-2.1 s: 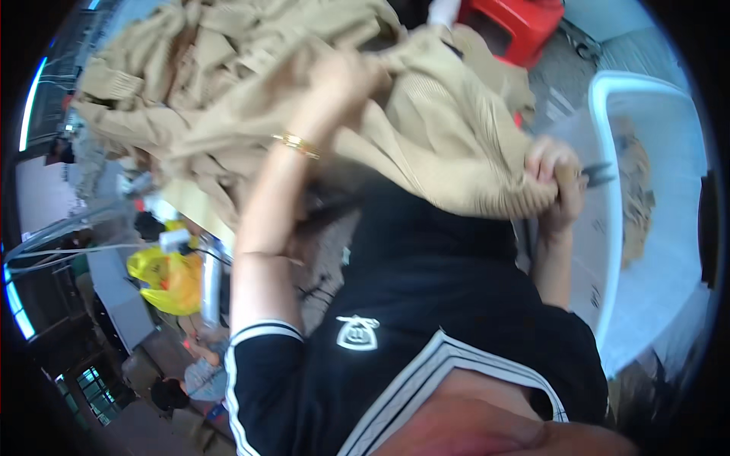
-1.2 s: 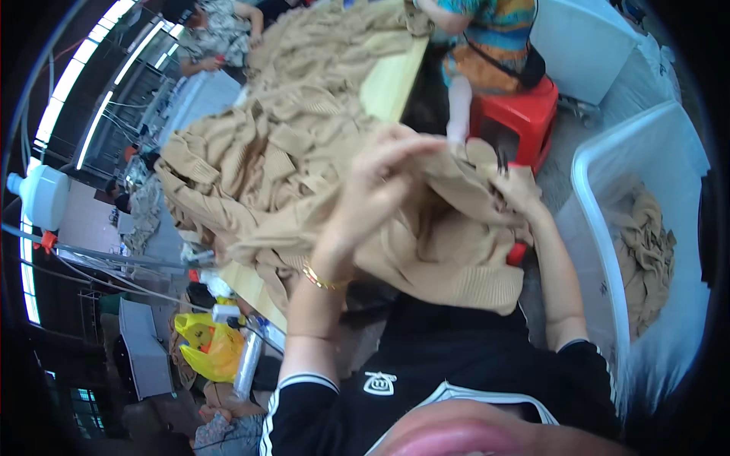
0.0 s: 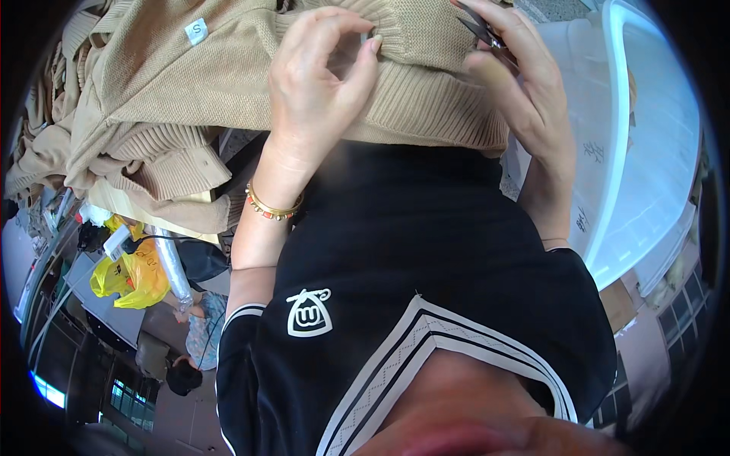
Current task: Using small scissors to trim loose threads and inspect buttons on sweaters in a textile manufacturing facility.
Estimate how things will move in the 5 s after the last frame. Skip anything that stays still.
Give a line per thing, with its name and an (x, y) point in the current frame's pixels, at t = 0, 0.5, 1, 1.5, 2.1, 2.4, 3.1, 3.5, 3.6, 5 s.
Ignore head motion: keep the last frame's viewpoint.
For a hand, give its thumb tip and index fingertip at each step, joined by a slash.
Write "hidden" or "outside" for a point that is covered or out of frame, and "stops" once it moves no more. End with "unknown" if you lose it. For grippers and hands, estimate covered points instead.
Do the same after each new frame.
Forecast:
tan knit cardigan: (371, 74) (362, 91) (355, 89) (355, 87) (388, 84) (360, 71) (394, 83) (378, 85) (382, 89) (388, 90)
small thread snips: (488, 35) (453, 49) (404, 59) (396, 55) (493, 46) (533, 49) (482, 55) (474, 51) (476, 51) (478, 45)
left hand: (378, 41)/(372, 22) (368, 41)/(370, 27) (349, 42)/(355, 35) (337, 49)/(344, 40) (387, 54)/(366, 27) (290, 5)/outside (409, 32)/(418, 6) (397, 35)/(398, 15) (399, 33)/(398, 14) (401, 38)/outside
right hand: (447, 65)/outside (444, 70)/(444, 15) (417, 69)/(424, 36) (422, 62)/(410, 32) (519, 41)/(524, 7) (523, 62)/(524, 25) (468, 69)/(470, 34) (466, 67)/(466, 33) (467, 65)/(467, 32) (474, 58)/(484, 24)

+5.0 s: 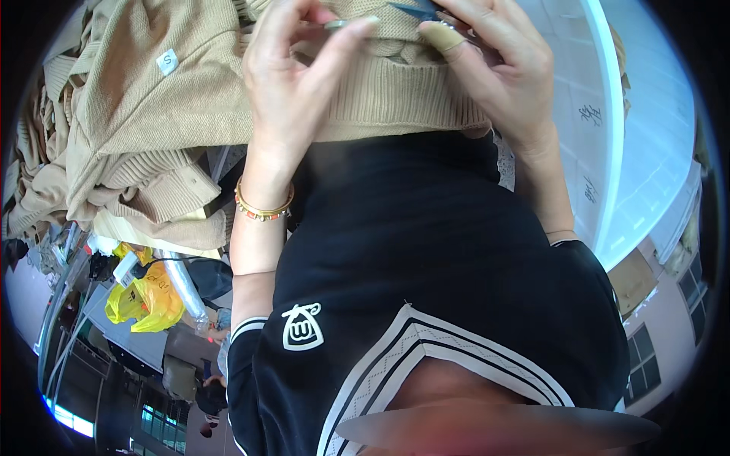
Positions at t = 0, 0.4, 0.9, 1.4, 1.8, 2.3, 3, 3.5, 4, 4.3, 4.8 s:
tan knit cardigan: (348, 80) (359, 70) (335, 78) (325, 79) (360, 83) (282, 63) (328, 64) (326, 60) (330, 64) (330, 70) (297, 58)
small thread snips: (430, 15) (450, 14) (380, 23) (362, 26) (407, 16) (471, 9) outside outside outside outside outside
left hand: (355, 26)/outside (359, 15)/(355, 5) (309, 20)/(316, 7) (302, 13)/outside (364, 42)/(349, 2) (218, 30)/(205, 15) (324, 12)/outside (319, 9)/outside (322, 7)/outside (323, 8)/outside (196, 7)/outside
right hand: (427, 29)/outside (443, 28)/outside (401, 45)/(396, 8) (389, 43)/(379, 10) (477, 6)/outside (545, 67)/(551, 24) (413, 10)/outside outside outside outside outside

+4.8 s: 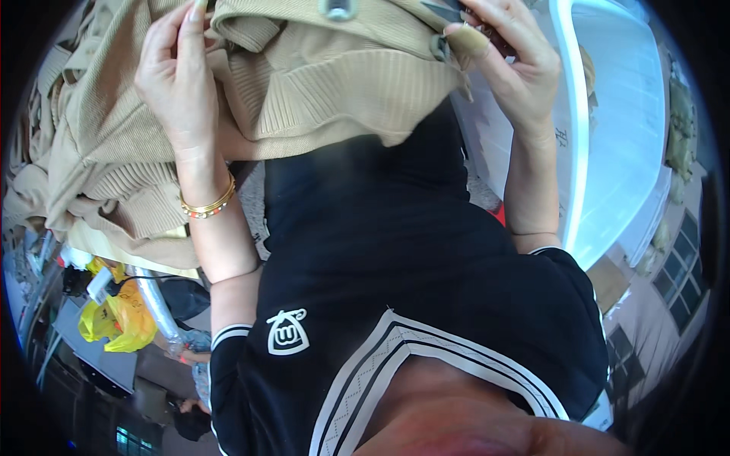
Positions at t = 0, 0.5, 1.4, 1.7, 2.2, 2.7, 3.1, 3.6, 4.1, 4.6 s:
tan knit cardigan: (297, 80) (322, 69) (326, 64) (325, 65) (327, 68) (326, 66) (315, 59) (272, 58) (265, 67) (263, 63)
small thread snips: (459, 14) (441, 29) outside outside (389, 0) (396, 2) (419, 18) (444, 37) (437, 32) (458, 20)
left hand: (203, 12)/outside (316, 23)/(321, 1) (326, 13)/outside (329, 12)/outside (329, 12)/outside (321, 16)/(331, 3) (269, 8)/(270, 0) (376, 40)/(383, 12) (375, 38)/(387, 11) (389, 34)/(392, 9)
right hand: (445, 35)/outside (438, 48)/(435, 11) (410, 12)/outside (410, 14)/outside (402, 10)/outside (409, 13)/outside (464, 29)/(461, 3) (447, 50)/(446, 14) (442, 46)/(441, 13) (449, 33)/(448, 3)

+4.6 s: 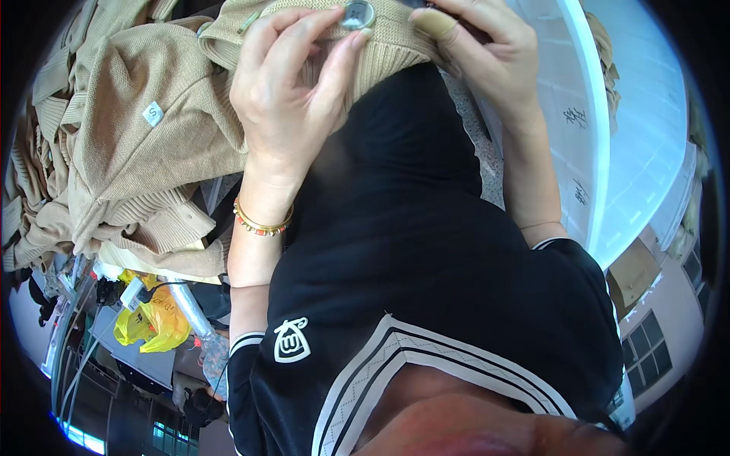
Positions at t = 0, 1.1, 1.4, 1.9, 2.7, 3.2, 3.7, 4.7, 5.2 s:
tan knit cardigan: (228, 97) (226, 91) (224, 91) (227, 88) (222, 86) (285, 85) (237, 100) stops
small thread snips: (420, 3) (389, 8) (388, 6) (392, 6) (374, 3) (432, 23) (429, 54) (418, 43) (415, 45)
left hand: (351, 35)/(346, 9) (331, 23)/(328, 9) (330, 21)/(329, 8) (331, 22)/(330, 9) (324, 24)/(323, 11) (250, 41)/(247, 35) (357, 67)/(354, 46) (346, 57)/(349, 44) (352, 58)/(354, 44)
right hand: (414, 20)/outside (399, 20)/outside (398, 21)/outside (400, 23)/outside (389, 15)/outside (424, 40)/(413, 2) (428, 75)/(418, 33) (431, 60)/(405, 21) (430, 62)/(401, 25)

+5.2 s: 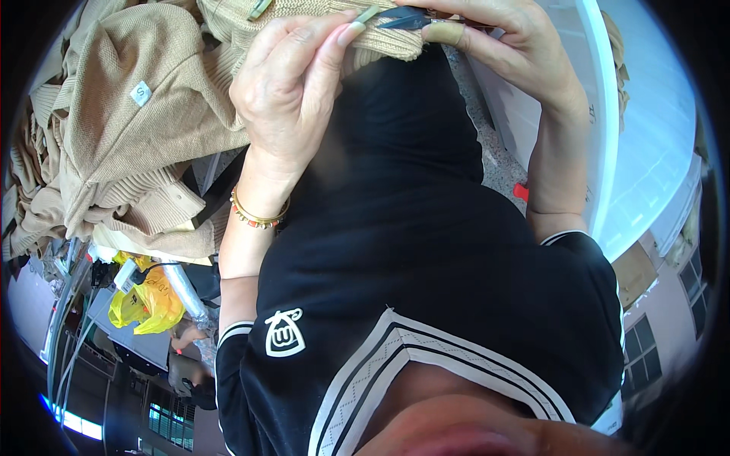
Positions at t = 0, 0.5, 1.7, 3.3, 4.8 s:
tan knit cardigan: (222, 74) (224, 73) (222, 72) (197, 61) (317, 50)
small thread snips: (415, 18) (412, 15) (407, 14) outside (479, 10)
left hand: (346, 31)/(349, 17) (344, 28)/(347, 14) (346, 26)/(348, 15) outside outside
right hand: (431, 37)/outside (426, 34)/outside (426, 33)/outside outside (472, 30)/outside

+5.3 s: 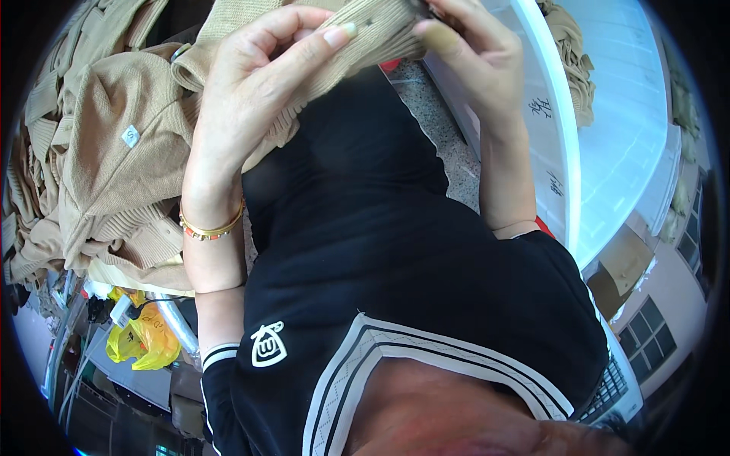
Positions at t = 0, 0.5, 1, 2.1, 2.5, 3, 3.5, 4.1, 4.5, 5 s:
tan knit cardigan: (274, 108) (254, 104) (257, 100) (227, 124) (218, 128) (222, 118) (243, 103) (271, 90) (208, 71) (191, 67)
small thread snips: (431, 11) (474, 6) (369, 30) (288, 58) (243, 66) (258, 53) outside (530, 11) (396, 6) hidden
left hand: (329, 35)/(331, 28) (261, 55)/(275, 26) (265, 37)/(277, 13) (231, 73)/(229, 51) (213, 53)/(228, 42) (218, 50)/(234, 34) (270, 25)/outside (245, 71)/(243, 28) (192, 86)/(205, 47) (264, 69)/(240, 27)
right hand: (401, 31)/outside outside (366, 42)/outside (297, 68)/(268, 29) (263, 72)/(244, 44) (274, 58)/(257, 33) outside outside (373, 31)/outside unknown

